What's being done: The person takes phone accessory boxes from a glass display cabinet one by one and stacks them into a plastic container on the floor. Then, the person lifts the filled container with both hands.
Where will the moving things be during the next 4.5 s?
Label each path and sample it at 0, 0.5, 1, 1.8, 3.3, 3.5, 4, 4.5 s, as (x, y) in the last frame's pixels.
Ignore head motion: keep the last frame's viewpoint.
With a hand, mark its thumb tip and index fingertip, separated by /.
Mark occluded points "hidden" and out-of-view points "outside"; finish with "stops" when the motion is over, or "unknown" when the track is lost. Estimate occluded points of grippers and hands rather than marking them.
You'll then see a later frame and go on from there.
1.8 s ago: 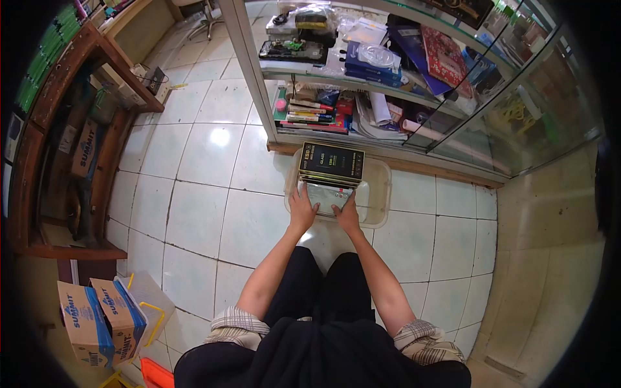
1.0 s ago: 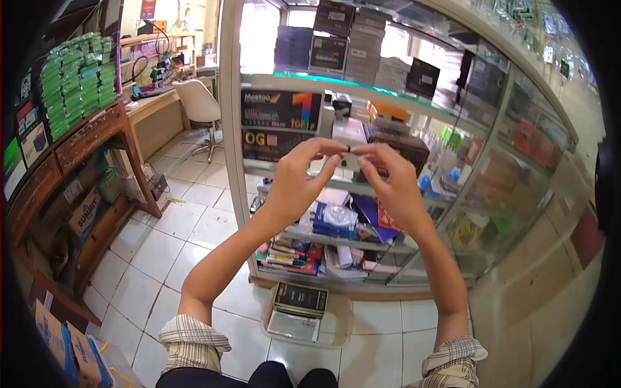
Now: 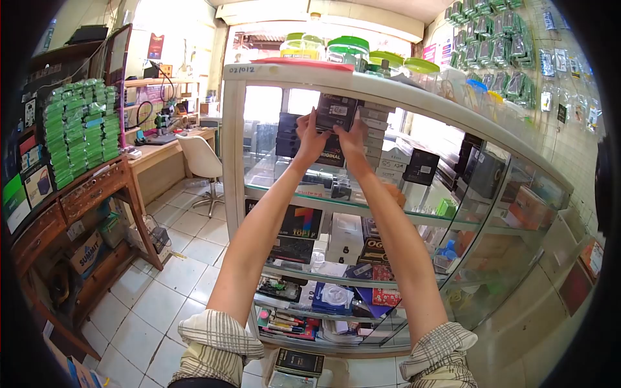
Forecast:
black OG Plus box with white Realme label: (336, 113) (338, 132) (356, 228) (351, 378) (331, 377) stops
left hand: (328, 132)/(312, 107) (331, 135)/(307, 106) (349, 290)/(313, 225) (342, 380)/(341, 362) outside/(327, 379) outside/(327, 378) (343, 331)/(349, 317) (371, 157)/(365, 136)
right hand: (331, 127)/(356, 109) (350, 134)/(367, 121) (359, 286)/(400, 261) (355, 381)/(371, 368) outside/(343, 381) outside/(341, 378) (348, 335)/(355, 320) (383, 158)/(391, 143)

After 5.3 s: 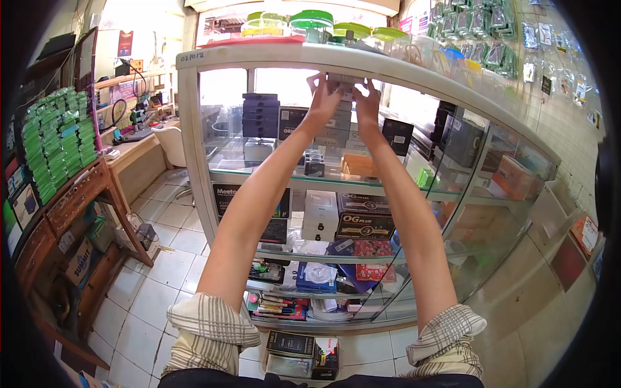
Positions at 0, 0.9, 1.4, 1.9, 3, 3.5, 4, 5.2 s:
black OG Plus box with white Realme label: (326, 358) (326, 358) (326, 358) (326, 358) (326, 358) (327, 356) (320, 343) (293, 338)
silver anti-static Privacy box: (344, 81) (349, 228) (310, 361) (283, 367) (288, 365) stops
left hand: (345, 91)/(328, 68) (327, 260)/(308, 251) (290, 370)/(284, 361) (258, 357)/(251, 353) (297, 361)/(292, 353) (320, 364)/(318, 357) (317, 362)/(305, 349) (303, 335)/(263, 309)
right hand: (352, 91)/(365, 76) (368, 253)/(387, 227) (315, 364)/(337, 347) (294, 374)/(303, 369) (327, 362)/(325, 360) (332, 362)/(342, 356) (341, 349)/(342, 340) (317, 323)/(314, 312)

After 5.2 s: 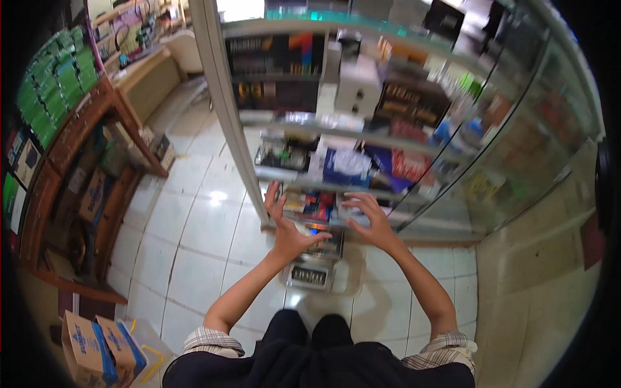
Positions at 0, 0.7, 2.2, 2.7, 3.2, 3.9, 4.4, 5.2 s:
silver holographic box: hidden outside (374, 276) (355, 260) (347, 248) (348, 261) (348, 274) (348, 274)
left hand: (331, 234)/(284, 195) outside (369, 283)/(363, 277) (354, 274)/(343, 252) (351, 265)/(341, 246) (371, 259)/(367, 232) (405, 1)/outside outside
right hand: (348, 221)/(346, 205) outside (377, 297)/(385, 286) (362, 262)/(366, 252) (354, 254)/(355, 244) (378, 236)/(381, 229) outside outside

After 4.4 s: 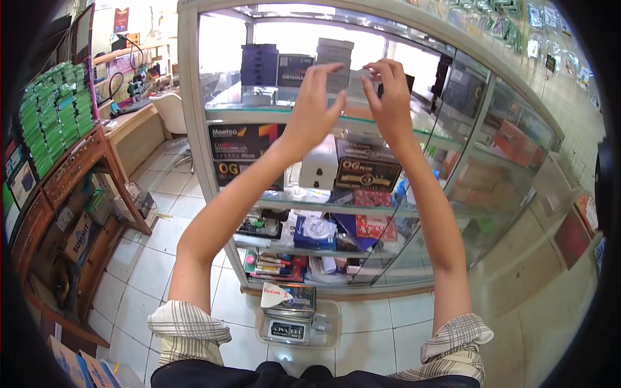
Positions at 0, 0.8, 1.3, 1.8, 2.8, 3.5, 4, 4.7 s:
blue and white screen protector box: (336, 45) (338, 42) (353, 72) (355, 285) (331, 314) (329, 309) stops
left hand: (345, 97)/(341, 66) (331, 51)/(320, 31) (346, 105)/(325, 81) (341, 304)/(346, 298) (321, 320)/(326, 307) (322, 315)/(326, 302) (322, 316)/(323, 303) (348, 271)/(347, 228)
right hand: (364, 81)/(367, 65) (345, 54)/(358, 31) (361, 101)/(375, 78) (378, 302)/(378, 288) (333, 318)/(335, 311) (331, 317)/(330, 298) (331, 315)/(328, 296) (361, 257)/(363, 214)

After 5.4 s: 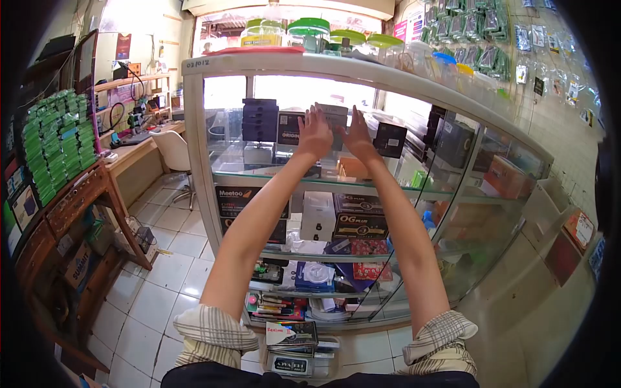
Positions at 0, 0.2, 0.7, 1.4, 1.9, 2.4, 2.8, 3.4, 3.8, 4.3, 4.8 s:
holographic Privacy screen protector box: (332, 111) (332, 111) (337, 111) (347, 163) (345, 331) (332, 360) (327, 354) stops
left hand: (331, 127)/(314, 103) (332, 127)/(316, 104) (329, 123)/(324, 99) (329, 193)/(332, 182) (328, 347)/(333, 350) (326, 364)/(325, 355) (320, 358)/(322, 349) (321, 359)/(322, 354) (322, 360)/(321, 356) (337, 290)/(336, 277) (331, 140)/(323, 119)
right hand: (336, 128)/(355, 104) (332, 125)/(350, 103) (344, 126)/(351, 102) (368, 196)/(368, 187) (358, 343)/(359, 345) (338, 364)/(345, 355) (332, 358)/(337, 350) (334, 354)/(334, 350) (333, 355)/(335, 349) (358, 281)/(361, 273) (333, 137)/(348, 111)

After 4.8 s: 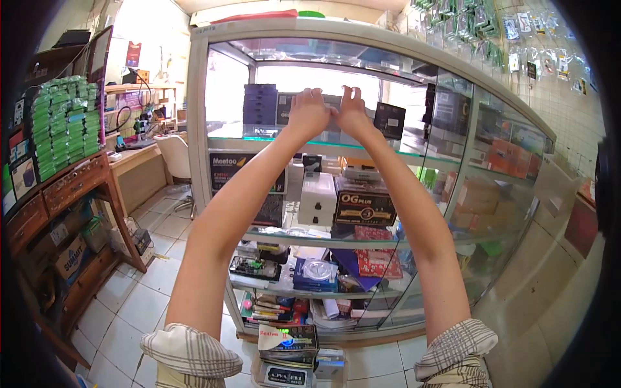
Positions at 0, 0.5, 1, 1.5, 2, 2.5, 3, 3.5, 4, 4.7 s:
silver and black Privacy box: (331, 100) (327, 100) (330, 103) (350, 119) (355, 354) (334, 367) (329, 364) stops
left hand: (328, 109)/(320, 91) (319, 112)/(314, 89) (322, 108)/(321, 94) (326, 153)/(336, 134) (331, 366)/(344, 361) (327, 373)/(332, 362) (322, 374)/(325, 367) (325, 371)/(328, 367) (348, 197)/(347, 178) (325, 119)/(324, 99)
right hand: (330, 107)/(344, 83) (327, 117)/(337, 94) (341, 108)/(343, 91) (370, 155)/(373, 137) (371, 367)/(370, 358) (344, 372)/(347, 361) (338, 372)/(337, 366) (339, 367)/(341, 361) (368, 196)/(377, 178) (321, 123)/(327, 104)

